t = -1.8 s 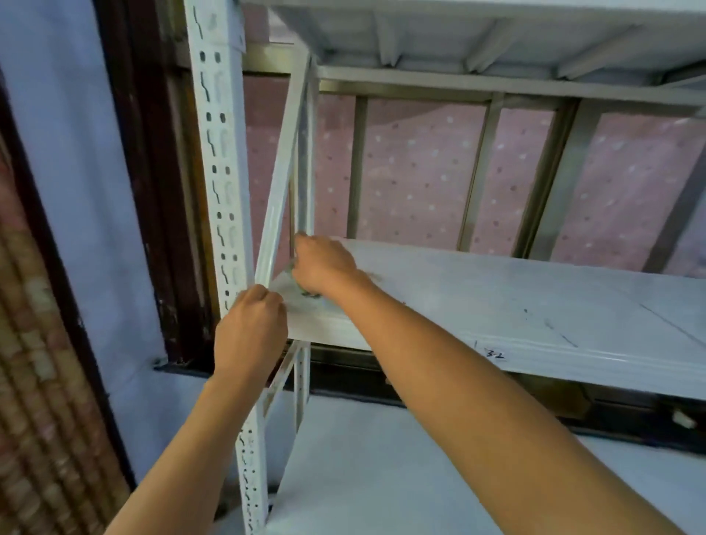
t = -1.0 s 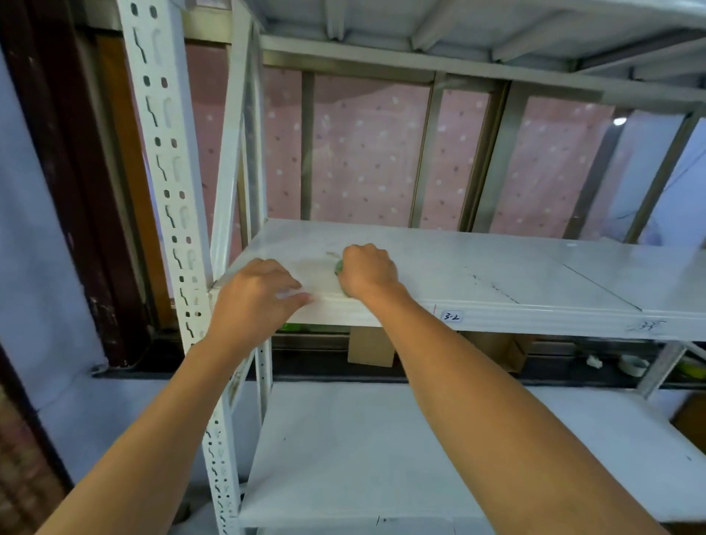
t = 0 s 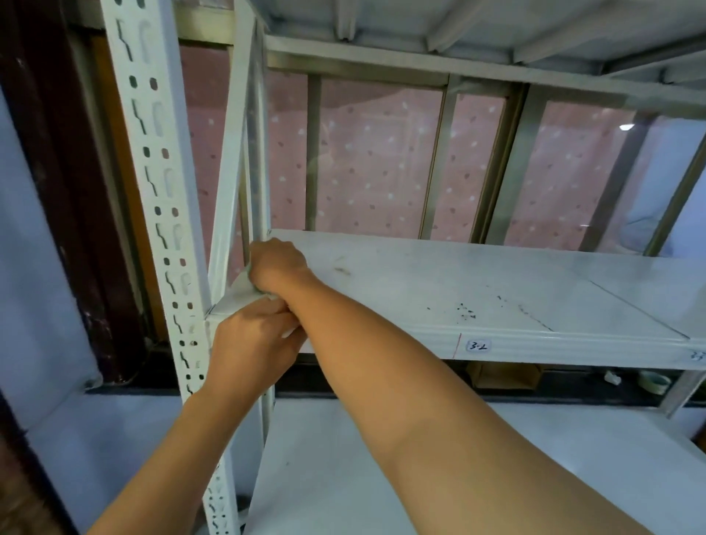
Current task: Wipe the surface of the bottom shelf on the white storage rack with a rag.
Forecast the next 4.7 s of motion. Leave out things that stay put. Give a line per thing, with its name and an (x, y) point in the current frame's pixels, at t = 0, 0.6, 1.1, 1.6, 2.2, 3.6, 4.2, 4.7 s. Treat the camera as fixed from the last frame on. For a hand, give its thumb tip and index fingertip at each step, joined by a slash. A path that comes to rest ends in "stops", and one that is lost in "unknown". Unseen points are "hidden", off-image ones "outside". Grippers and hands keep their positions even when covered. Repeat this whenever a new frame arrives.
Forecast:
green rag: (256, 282) (394, 290) (283, 259) (347, 267) (413, 275) (442, 256) (485, 264) (487, 291)
left hand: (297, 313)/(294, 332) (313, 306)/(284, 338) (265, 278)/(254, 303) (269, 276)/(257, 305) (335, 278)/(324, 295) (398, 277)/(373, 296) (396, 278)/(372, 297) (391, 278)/(369, 296)
right hand: (261, 270)/(260, 256) (406, 280)/(403, 265) (286, 242)/(283, 230) (290, 250)/(287, 240) (408, 254)/(407, 250) (433, 252)/(427, 252) (480, 260)/(476, 261) (483, 283)/(477, 283)

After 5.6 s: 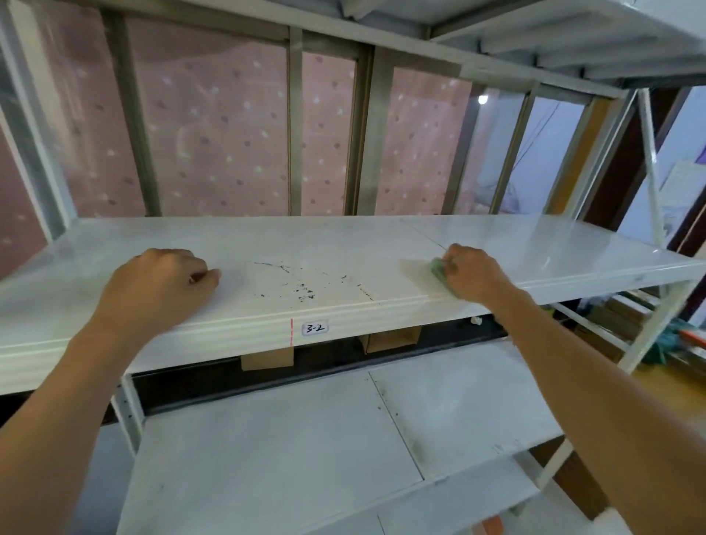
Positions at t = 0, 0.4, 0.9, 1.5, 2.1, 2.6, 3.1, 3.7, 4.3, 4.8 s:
green rag: (441, 272) (390, 269) (373, 269) (365, 247) (216, 234) (226, 223) (160, 270) (110, 235) (42, 303) (67, 290)
left hand: (210, 270)/(183, 299) (207, 269)/(186, 293) (203, 263)/(180, 293) (115, 276)/(82, 315) (99, 269)/(88, 298) (93, 266)/(76, 304) (96, 267)/(79, 303) (89, 265)/(72, 301) outside outside
right hand: (437, 259)/(450, 267) (393, 260)/(407, 269) (374, 265)/(388, 260) (357, 233)/(364, 235) (211, 230)/(208, 232) (216, 215)/(215, 214) (148, 263)/(142, 263) (94, 228)/(92, 230) (7, 284)/(10, 276) outside

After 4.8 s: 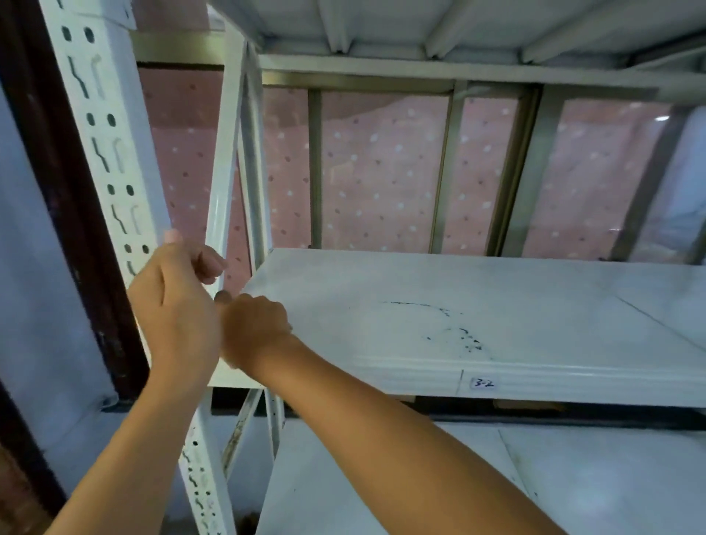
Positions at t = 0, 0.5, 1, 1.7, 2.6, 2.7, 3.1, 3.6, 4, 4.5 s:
green rag: (274, 310) (288, 302) (302, 295) (435, 271) (391, 293) (390, 305) (394, 352) (403, 285) (464, 345) (544, 342)
left hand: (171, 244)/(224, 267) (256, 267)/(266, 298) (221, 276)/(245, 286) (293, 296)/(287, 305) (369, 288)/(357, 313) (369, 288)/(355, 312) (330, 278)/(348, 297) (329, 277)/(346, 299) (339, 275)/(354, 301) (358, 281)/(363, 314)
right hand: (227, 322)/(229, 303) (369, 315)/(358, 294) (259, 281)/(254, 281) (424, 248)/(425, 246) (378, 287)/(376, 290) (375, 302)/(373, 305) (390, 343)/(383, 347) (398, 281)/(385, 285) (453, 335)/(444, 337) (541, 319)/(533, 323)

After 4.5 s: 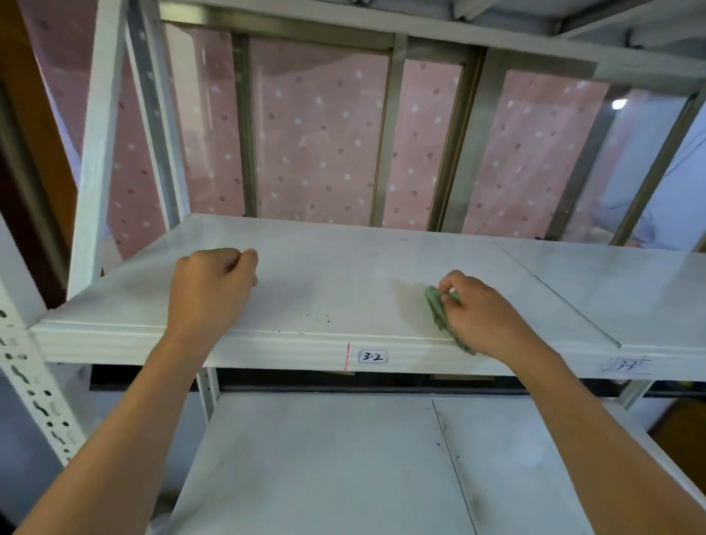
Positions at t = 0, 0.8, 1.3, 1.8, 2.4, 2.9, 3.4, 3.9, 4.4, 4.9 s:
green rag: (443, 315) (17, 421) outside (182, 302) (98, 342) (238, 292) (322, 262) (379, 242) (467, 267) (555, 332)
left hand: (244, 248)/(251, 284) (20, 234)/(45, 292) (50, 218)/(58, 282) (131, 285)/(120, 309) (36, 304)/(56, 300) (114, 264)/(131, 256) (281, 233)/(281, 234) (370, 243)/(360, 249) (362, 260)/(352, 264) (337, 293)/(318, 318)
right hand: (442, 292)/(436, 296) (62, 429)/(48, 411) (146, 529)/(133, 516) (185, 247)/(188, 247) (87, 324)/(93, 287) unknown

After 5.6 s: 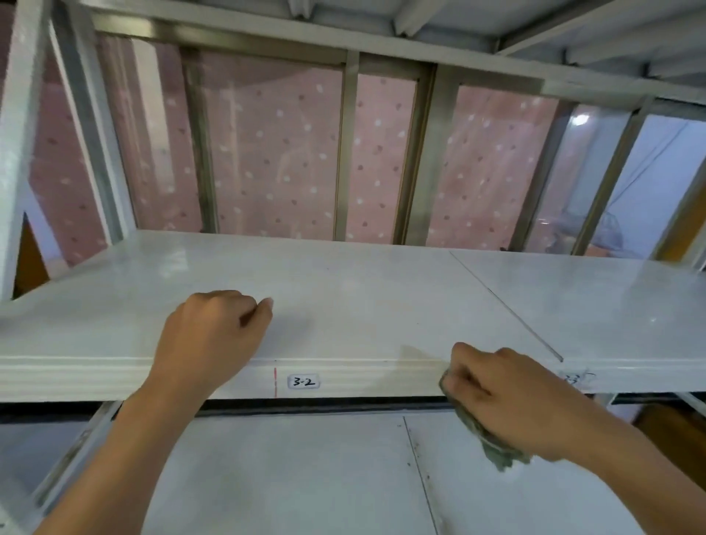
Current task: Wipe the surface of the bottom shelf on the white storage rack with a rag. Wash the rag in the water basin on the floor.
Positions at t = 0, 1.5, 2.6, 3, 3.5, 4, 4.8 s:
green rag: (485, 432) (119, 277) (415, 336) (342, 337) (220, 338) (52, 340) (625, 435)
left hand: (264, 301)/(227, 335) (35, 337)/(13, 368) (135, 364)/(145, 373) outside outside outside (628, 349)/(639, 354)
right hand: (454, 363)/(466, 380) (103, 263)/(119, 258) (426, 334)/(434, 349) (111, 343)/(120, 337) outside (5, 335)/(51, 289) outside/(626, 392)

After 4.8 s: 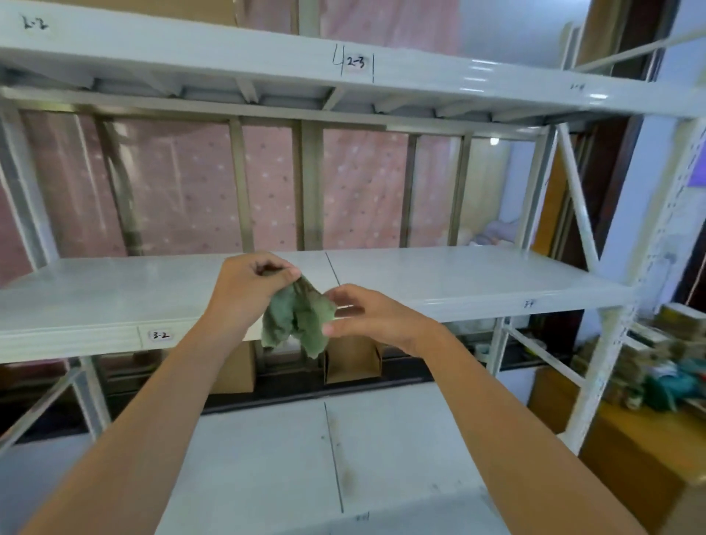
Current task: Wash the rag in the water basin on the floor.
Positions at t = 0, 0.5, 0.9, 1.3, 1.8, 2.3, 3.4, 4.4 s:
green rag: (297, 315) (366, 273) (451, 259) (607, 262) outside outside outside outside
left hand: (298, 272)/(298, 272) (358, 235)/(357, 239) (445, 257)/(437, 231) (590, 251)/(582, 237) outside outside outside outside
right hand: (317, 322)/(319, 300) (390, 264)/(383, 263) (468, 244)/(464, 242) (637, 254)/(632, 251) outside outside outside outside

